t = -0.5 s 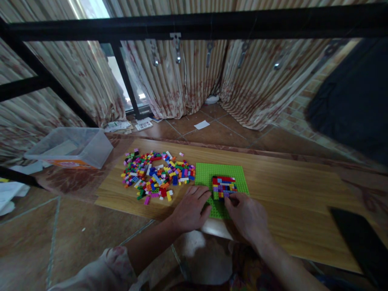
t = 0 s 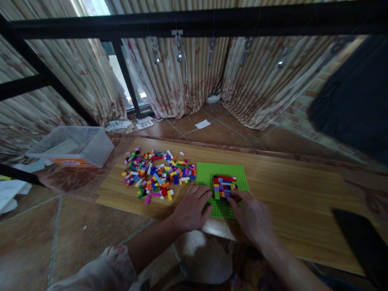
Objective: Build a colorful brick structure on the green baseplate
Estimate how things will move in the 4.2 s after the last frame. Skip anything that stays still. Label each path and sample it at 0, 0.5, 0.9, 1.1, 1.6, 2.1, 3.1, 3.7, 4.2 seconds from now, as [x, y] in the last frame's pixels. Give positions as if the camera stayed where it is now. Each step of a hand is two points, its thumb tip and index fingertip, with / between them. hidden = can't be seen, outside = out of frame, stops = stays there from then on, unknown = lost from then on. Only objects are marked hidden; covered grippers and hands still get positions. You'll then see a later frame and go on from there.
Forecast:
dark blue brick: hidden hidden hidden hidden hidden [175, 183] [236, 207] [236, 197] [235, 196]
left hand: [211, 207]/[215, 195] [211, 208]/[213, 196] [212, 208]/[214, 196] [211, 208]/[213, 195] [209, 208]/[214, 197] [176, 187]/[177, 177] [235, 206]/[232, 214] [213, 204]/[219, 195] [224, 209]/[231, 196]
right hand: [230, 197]/[230, 196] [234, 204]/[225, 194] [237, 209]/[225, 193] [234, 208]/[224, 194] [251, 199]/[244, 190] [247, 205]/[240, 199] [236, 209]/[228, 203] [240, 200]/[234, 197] [238, 198]/[233, 191]

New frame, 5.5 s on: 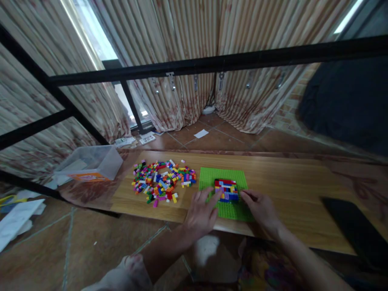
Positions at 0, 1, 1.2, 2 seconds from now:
yellow brick: [175, 199] [174, 198] [177, 197] [222, 219]
left hand: [215, 211]/[221, 194] [175, 204]/[175, 196] [179, 202]/[180, 194] [225, 220]/[228, 222]
right hand: [240, 193]/[237, 194] [230, 206]/[225, 206] [231, 203]/[225, 202] [224, 220]/[221, 225]

